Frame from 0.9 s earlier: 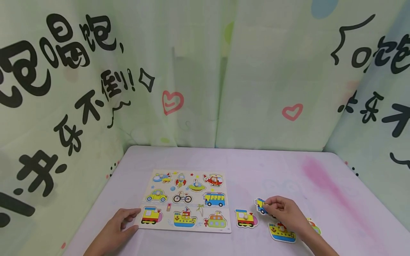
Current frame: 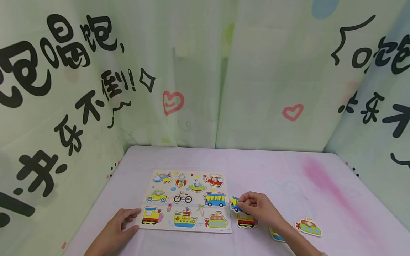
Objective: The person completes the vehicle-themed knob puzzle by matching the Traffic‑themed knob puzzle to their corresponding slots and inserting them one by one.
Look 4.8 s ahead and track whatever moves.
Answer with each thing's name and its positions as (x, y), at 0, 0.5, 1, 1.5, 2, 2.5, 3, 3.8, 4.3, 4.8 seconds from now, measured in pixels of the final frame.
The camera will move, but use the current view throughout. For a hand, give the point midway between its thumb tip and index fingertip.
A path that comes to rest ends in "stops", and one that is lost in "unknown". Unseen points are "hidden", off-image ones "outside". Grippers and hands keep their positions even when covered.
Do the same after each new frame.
blue bus puzzle piece: (238, 206) (229, 203) (221, 201) (214, 200) stops
right hand: (242, 202) (234, 200) (226, 199) (219, 197) (217, 197) (218, 197) (228, 202) (245, 213) (247, 216) (244, 215)

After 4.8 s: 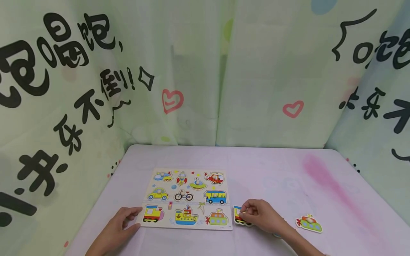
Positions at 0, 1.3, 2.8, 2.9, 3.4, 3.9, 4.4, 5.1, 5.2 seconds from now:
red and yellow train puzzle piece: (243, 216) (190, 220) (155, 215) stops
right hand: (245, 212) (194, 217) (162, 211) (161, 212) (158, 212) (157, 212) (156, 216) (167, 224) (170, 224)

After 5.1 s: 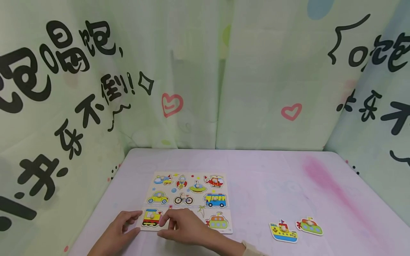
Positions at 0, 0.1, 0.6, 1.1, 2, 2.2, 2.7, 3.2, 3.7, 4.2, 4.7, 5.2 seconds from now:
yellow and blue ship puzzle piece: (283, 232) (283, 232) (283, 232) (283, 232) (283, 232) (283, 232) (283, 232) (283, 232) (283, 232) (282, 231) (279, 227) (262, 225)
right hand: (167, 228) (170, 227) (192, 220) (216, 214) (241, 212) (251, 213) (266, 217) (278, 223) (282, 227) (283, 227) (279, 222) (262, 218)

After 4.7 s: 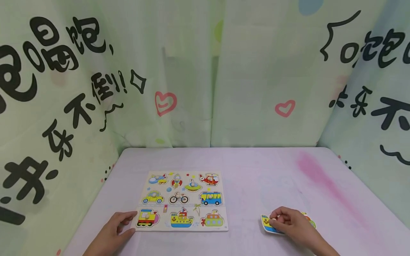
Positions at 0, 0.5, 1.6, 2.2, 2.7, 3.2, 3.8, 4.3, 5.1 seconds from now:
yellow and blue ship puzzle piece: (274, 224) (257, 222) (211, 223) (194, 222) (182, 220) stops
right hand: (274, 218) (257, 215) (213, 217) (197, 217) (186, 216) (185, 215) (184, 217) (186, 217) (207, 219)

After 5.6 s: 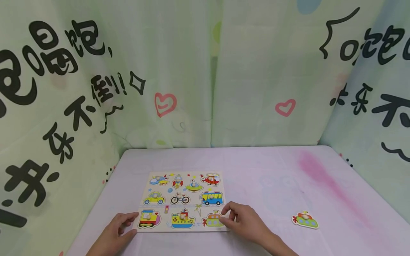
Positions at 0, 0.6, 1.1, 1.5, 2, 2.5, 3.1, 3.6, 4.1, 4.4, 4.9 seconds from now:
green submarine puzzle piece: (305, 220) (305, 220) (305, 220) (305, 220) (305, 220) (304, 220) (300, 220) (280, 216) (263, 216) (256, 218) (244, 221)
right hand: (226, 215) (250, 212) (264, 213) (281, 214) (302, 211) (304, 214) (301, 214) (280, 211) (265, 211) (258, 212) (247, 216)

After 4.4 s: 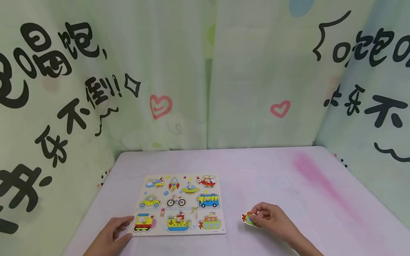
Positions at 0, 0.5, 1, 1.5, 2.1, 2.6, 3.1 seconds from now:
green submarine puzzle piece: (252, 219) (240, 223) (228, 222) (214, 222) (210, 223) stops
right hand: (254, 214) (243, 218) (231, 217) (220, 217) (215, 218) (213, 219) (215, 211)

